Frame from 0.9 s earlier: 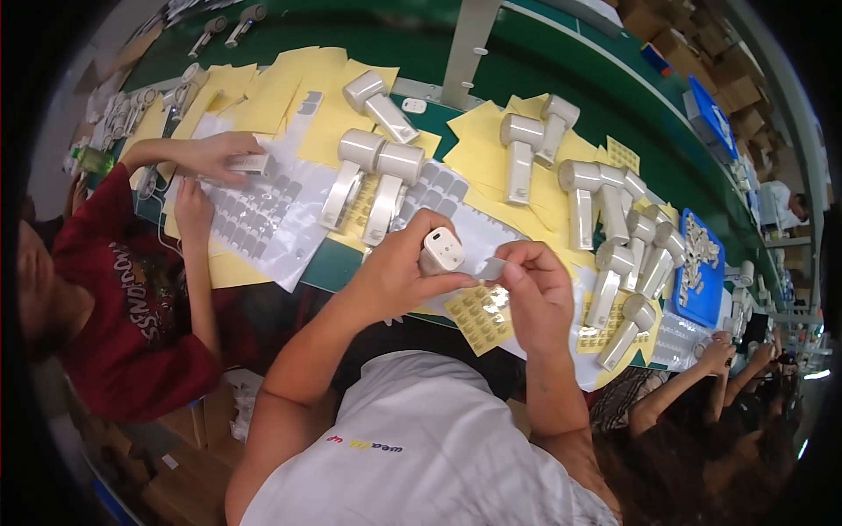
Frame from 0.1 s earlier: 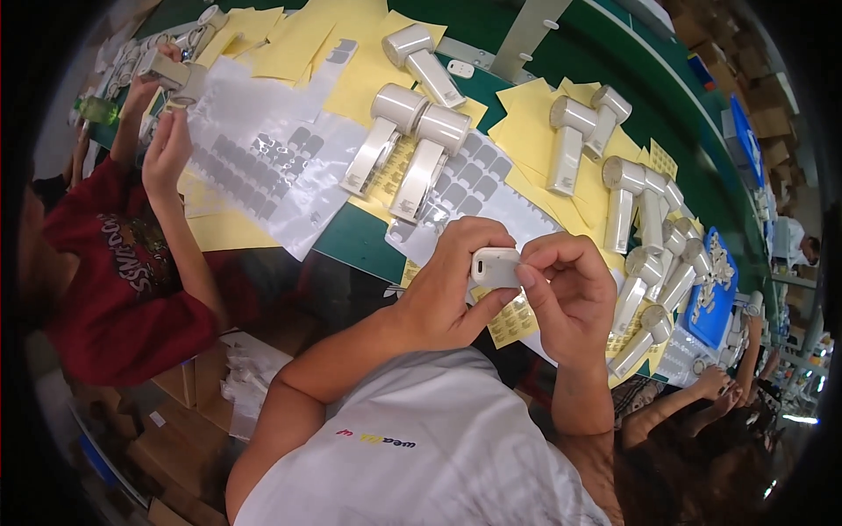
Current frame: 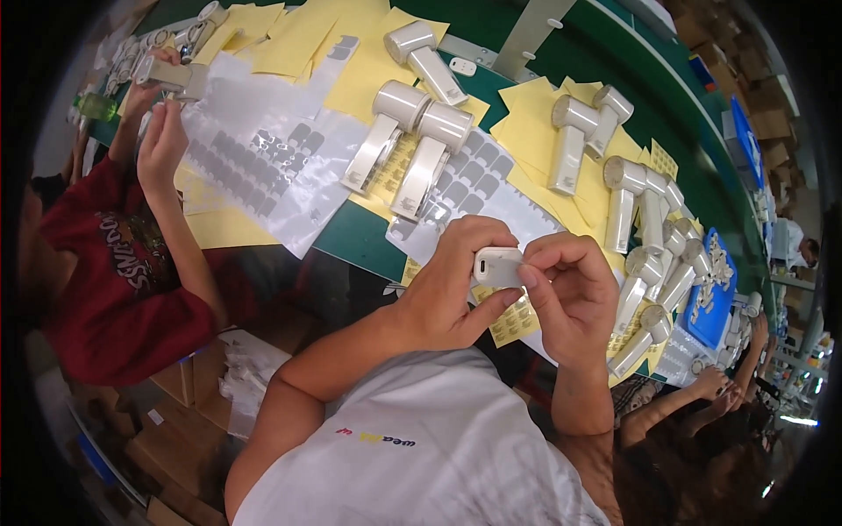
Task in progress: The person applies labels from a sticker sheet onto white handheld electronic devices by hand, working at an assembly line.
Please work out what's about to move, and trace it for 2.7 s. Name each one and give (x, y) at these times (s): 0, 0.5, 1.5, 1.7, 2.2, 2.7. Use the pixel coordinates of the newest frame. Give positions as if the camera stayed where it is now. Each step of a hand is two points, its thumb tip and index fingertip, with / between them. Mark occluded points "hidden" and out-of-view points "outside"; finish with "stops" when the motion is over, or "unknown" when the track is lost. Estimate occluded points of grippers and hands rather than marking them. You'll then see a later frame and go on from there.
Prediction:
left hand: (510, 291)/(508, 241) (505, 293)/(510, 240) (506, 312)/(511, 248) (503, 309)/(512, 251) (489, 271)/(514, 258) (488, 274)/(514, 254)
right hand: (521, 273)/(533, 258) (519, 274)/(536, 259) (511, 280)/(528, 272) (510, 283)/(528, 278) (518, 280)/(535, 268) (530, 273)/(538, 254)

